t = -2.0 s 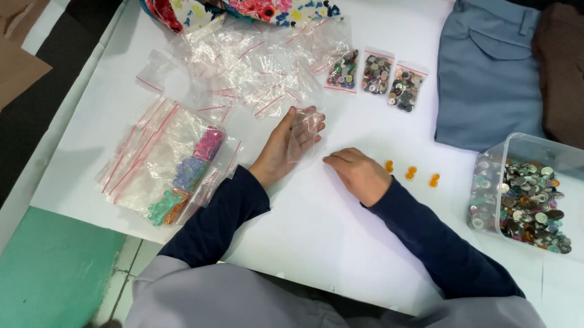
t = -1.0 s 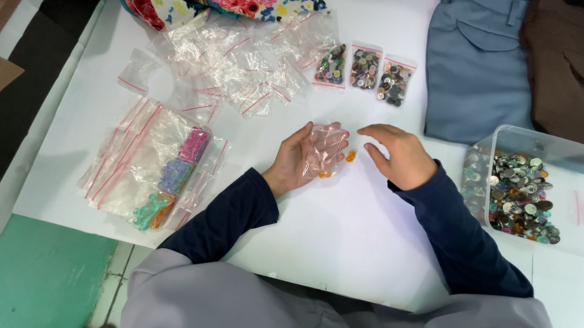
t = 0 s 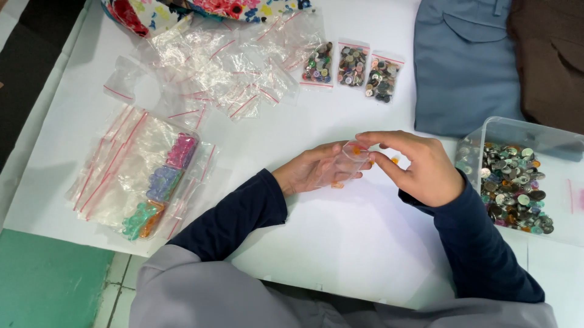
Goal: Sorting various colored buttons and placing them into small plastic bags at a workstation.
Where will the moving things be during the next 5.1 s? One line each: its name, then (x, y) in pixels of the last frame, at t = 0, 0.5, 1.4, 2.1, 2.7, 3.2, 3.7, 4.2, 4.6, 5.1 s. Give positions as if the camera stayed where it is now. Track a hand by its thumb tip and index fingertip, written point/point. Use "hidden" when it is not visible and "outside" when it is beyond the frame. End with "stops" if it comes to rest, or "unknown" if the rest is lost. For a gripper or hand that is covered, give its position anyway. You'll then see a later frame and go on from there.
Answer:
small clear zip bag with red seal: (346, 164) (330, 150) (359, 166) (349, 157) (355, 163) (362, 173) (359, 167) (347, 155) (358, 165) (356, 154)
pair of orange buttons: (417, 170) (417, 170) (417, 170) (417, 170) (417, 170) (417, 170) (410, 162) (403, 153) (397, 145) hidden
left hand: (341, 145)/(365, 146) (316, 118)/(345, 122) (356, 143)/(383, 148) (340, 126)/(367, 132) (349, 136)/(376, 142) (365, 159)/(384, 158) (356, 147)/(379, 150) (336, 122)/(364, 127) (355, 143)/(379, 145) (347, 128)/(371, 128)
right hand: (372, 151)/(362, 138) (367, 165)/(363, 158) (398, 144)/(395, 130) (391, 158)/(392, 155) (386, 179)/(383, 177) (397, 158)/(394, 147) (408, 151)/(388, 133) (405, 175)/(403, 171) (398, 149)/(401, 140) (395, 141)/(395, 131)

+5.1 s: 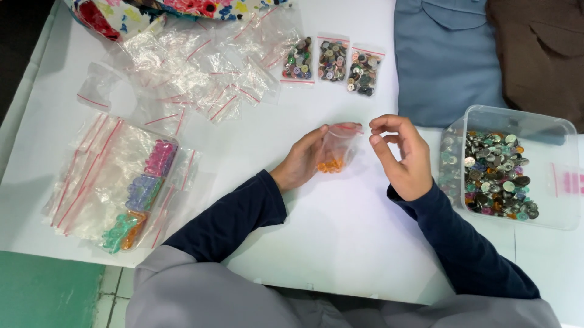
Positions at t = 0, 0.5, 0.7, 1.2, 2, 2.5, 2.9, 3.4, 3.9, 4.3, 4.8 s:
small clear zip bag with red seal: (338, 149) (347, 139) (359, 131) (359, 131) (367, 136) (369, 134) (368, 138) (360, 135) (359, 138) (364, 141) (371, 139)
left hand: (327, 123)/(352, 122) (321, 115)/(350, 115) (349, 159)/(346, 144) (345, 156)/(340, 155) (344, 161)/(346, 154) (339, 155)/(343, 149) (343, 152)/(342, 152) (339, 150)/(338, 154) (342, 162)/(341, 155) (341, 160)/(338, 161) (344, 162)/(347, 159)
right hand: (375, 134)/(374, 124) (352, 149)/(350, 145) (362, 141)/(360, 139) (354, 148)/(353, 141) (356, 153)/(359, 138) (357, 156)/(361, 137) (355, 157)/(359, 142) (354, 153)/(356, 133) (357, 154)/(357, 132) (354, 153)/(349, 144) (354, 152)/(351, 152)

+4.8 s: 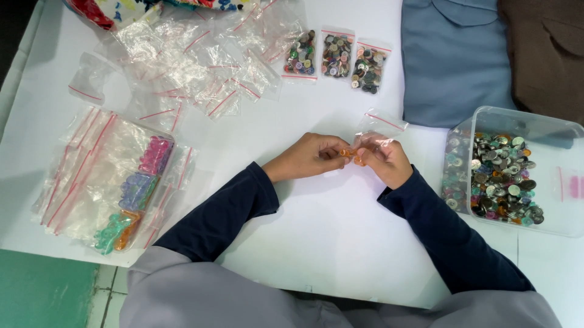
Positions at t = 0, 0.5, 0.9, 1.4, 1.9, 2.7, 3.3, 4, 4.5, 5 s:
small clear zip bag with red seal: (374, 138) (376, 138) (377, 137) (374, 136) (371, 136) (364, 143) (366, 139) (365, 134) (361, 127) (354, 128)
left hand: (346, 161)/(350, 157) (346, 156)/(350, 154) (350, 155)/(352, 147) (342, 149)/(342, 151) (350, 164)/(346, 153) (351, 166)/(342, 155) (350, 165)/(350, 154) (350, 160)/(348, 148) (350, 155)/(346, 148) (352, 152)/(347, 140)
right hand: (357, 151)/(353, 151) (359, 150)/(356, 143) (357, 152)/(359, 143) (352, 155)/(357, 136) (355, 157)/(358, 134) (354, 160)/(357, 140) (357, 162)/(362, 128) (358, 160)/(360, 129) (355, 157)/(364, 127) (363, 143)/(367, 133)

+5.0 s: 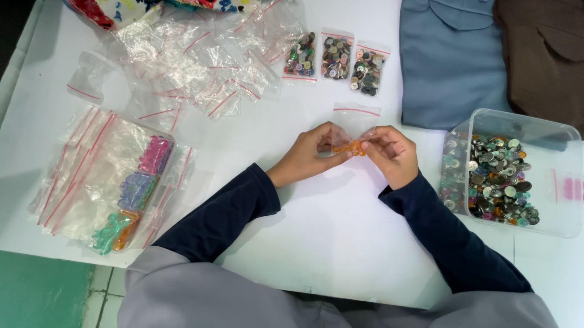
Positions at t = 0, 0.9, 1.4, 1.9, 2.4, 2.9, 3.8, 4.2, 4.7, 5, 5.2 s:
small clear zip bag with red seal: (353, 130) (351, 131) (352, 127) (358, 132) (358, 141) (363, 135) (357, 147) (346, 141) (359, 138) (359, 135) (364, 137)
left hand: (351, 154)/(346, 142) (348, 149)/(350, 143) (352, 154)/(350, 143) (354, 159)/(351, 153) (351, 162)/(349, 153) (349, 159)/(348, 154) (353, 162)/(341, 162) (353, 165)/(339, 161) (353, 164)/(350, 151) stops
right hand: (361, 146)/(366, 136) (353, 153)/(354, 144) (360, 148)/(358, 143) (358, 148)/(355, 145) (360, 150)/(360, 141) (362, 149)/(361, 138) (356, 153)/(358, 136) (355, 153)/(358, 140) (366, 146)/(366, 138) (362, 149)/(363, 138) (361, 150)/(361, 136)

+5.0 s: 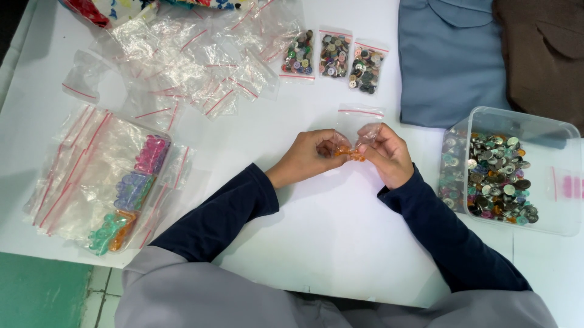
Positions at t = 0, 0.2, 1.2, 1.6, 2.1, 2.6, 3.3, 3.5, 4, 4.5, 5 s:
small clear zip bag with red seal: (358, 133) (362, 135) (373, 137) (376, 139) (377, 147) (376, 145) (364, 133) (362, 131) (359, 134) (351, 139) (345, 152)
left hand: (348, 160)/(348, 146) (349, 161)/(350, 148) (347, 161)/(346, 151) (347, 155)/(348, 151) (349, 156)/(352, 151) (351, 152)/(353, 148) (350, 149)/(347, 146) (347, 146)/(345, 148) (345, 148)/(339, 149) (336, 144)/(336, 140) (339, 134)/(343, 131)
right hand: (360, 148)/(361, 136) (359, 149)/(359, 134) (353, 149)/(351, 143) (356, 149)/(351, 142) (358, 152)/(359, 146) (357, 151)/(357, 136) (358, 148)/(358, 139) (355, 154)/(358, 137) (356, 149)/(356, 136) (360, 149)/(353, 140) (356, 159)/(349, 153)

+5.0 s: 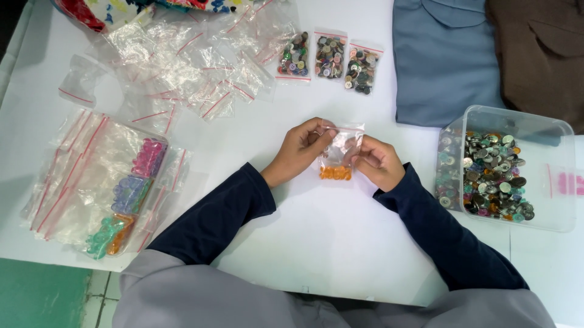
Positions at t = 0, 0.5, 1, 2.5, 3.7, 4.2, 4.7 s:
small clear zip bag with red seal: (340, 152) (339, 166) (343, 167) (161, 144) (108, 156) (111, 154) (96, 161)
left hand: (334, 134)/(337, 131) (336, 142)/(332, 153) (336, 143)/(333, 153) (141, 185)/(136, 178) (134, 198)/(112, 189) (123, 227)/(77, 209) (105, 229)/(82, 212)
right hand: (351, 158)/(344, 153) (359, 143)/(346, 166) (360, 140)/(350, 166) (195, 167)/(183, 139) (141, 153)/(131, 154) (147, 155)/(137, 152) (133, 171)/(117, 165)

